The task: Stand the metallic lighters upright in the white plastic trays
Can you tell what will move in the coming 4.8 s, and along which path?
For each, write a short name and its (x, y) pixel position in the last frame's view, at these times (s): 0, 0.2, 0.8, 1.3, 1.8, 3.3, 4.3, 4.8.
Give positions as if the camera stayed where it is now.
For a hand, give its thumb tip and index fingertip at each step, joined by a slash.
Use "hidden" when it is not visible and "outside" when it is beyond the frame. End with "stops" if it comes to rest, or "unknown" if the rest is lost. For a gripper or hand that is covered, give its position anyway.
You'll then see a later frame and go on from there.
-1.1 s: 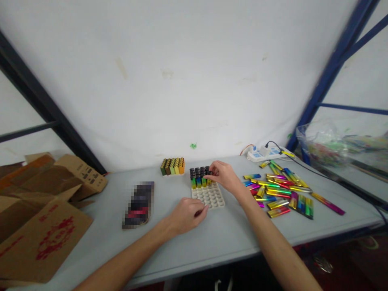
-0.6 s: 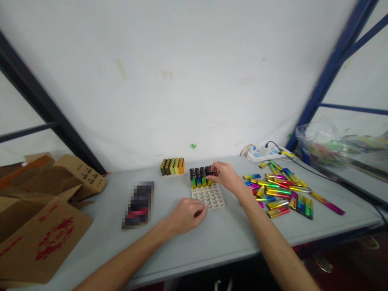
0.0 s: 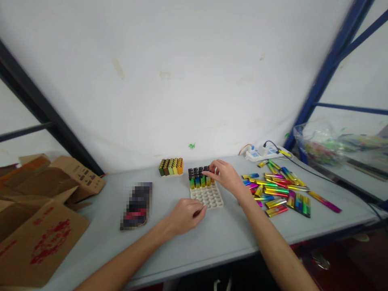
pile of metallic lighters: (277, 190) (277, 190) (269, 188) (264, 186) (265, 185) (244, 173) stops
pink-gold lighter: hidden hidden hidden hidden hidden (271, 156) (216, 178) (214, 177)
left hand: (205, 207)/(198, 219) (204, 205)/(197, 217) (205, 208)/(208, 206) (203, 202)/(206, 203) (200, 195)/(194, 205) (199, 203)/(193, 216) (200, 203)/(194, 215) (199, 200)/(195, 210)
right hand: (205, 172)/(211, 173) (225, 155)/(227, 160) (298, 198)/(299, 183) (292, 188)/(293, 179) (296, 186)/(296, 178) (257, 179)/(253, 168) (217, 180)/(216, 177) (221, 175)/(223, 175)

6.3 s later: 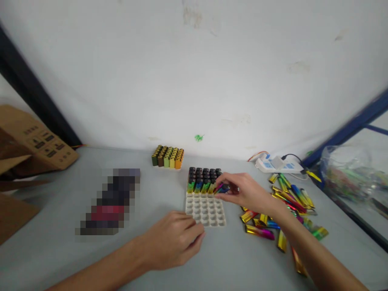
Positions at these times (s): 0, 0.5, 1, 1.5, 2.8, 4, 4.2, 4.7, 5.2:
blue-gold lighter: (221, 188) (197, 188) (195, 190) (169, 200) (190, 191) (191, 189) (191, 189) (191, 186) (191, 190)
left hand: (201, 232)/(197, 240) (201, 234)/(194, 240) (199, 233)/(194, 238) (197, 227)/(195, 233) (199, 233)/(195, 235) (198, 227)/(194, 228) (197, 227)/(194, 228) (196, 227)/(193, 227) (198, 223)/(194, 225)
right hand: (215, 197)/(217, 189) (194, 194)/(194, 187) (192, 196)/(194, 190) (191, 191)/(192, 193) (196, 191)/(187, 187) (194, 188)/(186, 187) (194, 188)/(185, 185) (196, 190)/(188, 179) (266, 187)/(262, 183)

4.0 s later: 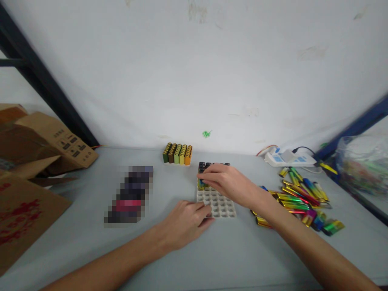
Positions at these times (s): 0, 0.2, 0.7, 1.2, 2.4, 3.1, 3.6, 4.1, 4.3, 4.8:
pile of metallic lighters: (299, 200) (299, 200) (299, 200) (299, 200) (299, 200) (297, 212) (308, 212) stops
green-gold lighter: hidden hidden hidden hidden hidden (278, 171) (270, 168) (238, 170) (223, 170) (211, 185)
left hand: (210, 218)/(206, 219) (209, 218)/(206, 219) (208, 218)/(206, 218) (210, 214)/(207, 216) (210, 213)/(220, 201) (210, 216)/(221, 202) (210, 217)/(221, 203) (214, 216)/(221, 202) (214, 218)/(222, 203) (217, 220)/(219, 212)
right hand: (205, 181)/(197, 180) (205, 182)/(196, 179) (207, 183)/(198, 174) (277, 180)/(272, 176) (282, 175)/(278, 174) (279, 176)/(278, 168) (268, 171)/(268, 168) (241, 169)/(237, 161) (226, 174)/(231, 168) (221, 185)/(212, 179)

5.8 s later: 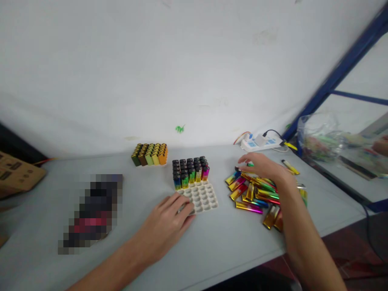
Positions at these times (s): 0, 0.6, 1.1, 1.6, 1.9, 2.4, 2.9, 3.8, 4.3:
silver-gold lighter: (242, 167) (229, 155) (206, 172) (195, 178) (193, 180) stops
blue-gold lighter: (232, 178) (232, 178) (232, 178) (232, 178) (232, 178) (232, 178) (232, 178) (215, 172) (218, 171)
right hand: (240, 167)/(238, 163) (229, 161)/(227, 152) (208, 177)/(204, 161) (194, 182)/(195, 176) (196, 181)/(193, 175) (196, 181)/(191, 175) (225, 165)/(220, 162) (221, 176)/(216, 167) (213, 176)/(217, 171)

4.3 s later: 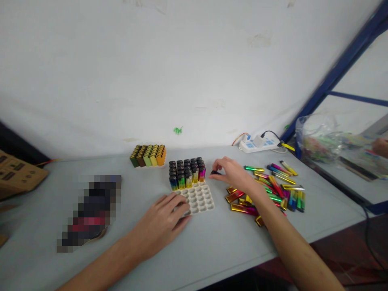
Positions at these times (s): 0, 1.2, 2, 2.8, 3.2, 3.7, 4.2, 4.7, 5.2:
blue-gold lighter: (215, 172) (197, 179) stops
red-gold lighter: hidden hidden hidden (225, 157) (225, 171) (209, 176) (206, 176) stops
right hand: (209, 177)/(214, 173) (203, 180)/(193, 177) (221, 165)/(216, 162) (225, 160)/(222, 158) (216, 174)/(217, 169) (210, 178)/(205, 176) (208, 177)/(205, 172) (206, 178)/(204, 173) (206, 179)/(203, 176)

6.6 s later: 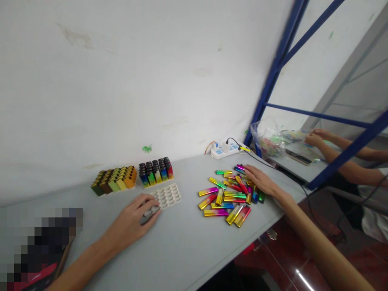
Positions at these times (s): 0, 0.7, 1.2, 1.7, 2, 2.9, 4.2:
pile of metallic lighters: (233, 192) (228, 195) (218, 189) stops
magenta-gold lighter: (216, 213) (216, 213) (216, 213) (194, 206) (170, 192) (162, 203) (156, 199)
left hand: (158, 211)/(159, 207) (159, 211)/(160, 206) (158, 211)/(160, 207) (160, 217)/(163, 212) (171, 227)/(172, 222) (164, 237)/(172, 228) (163, 225)/(167, 223)
right hand: (246, 173)/(242, 168) (240, 214)/(238, 188) (223, 199)/(224, 177) (195, 211)/(192, 205) (164, 197)/(162, 198) (160, 207)/(156, 205) (193, 185)/(192, 183)

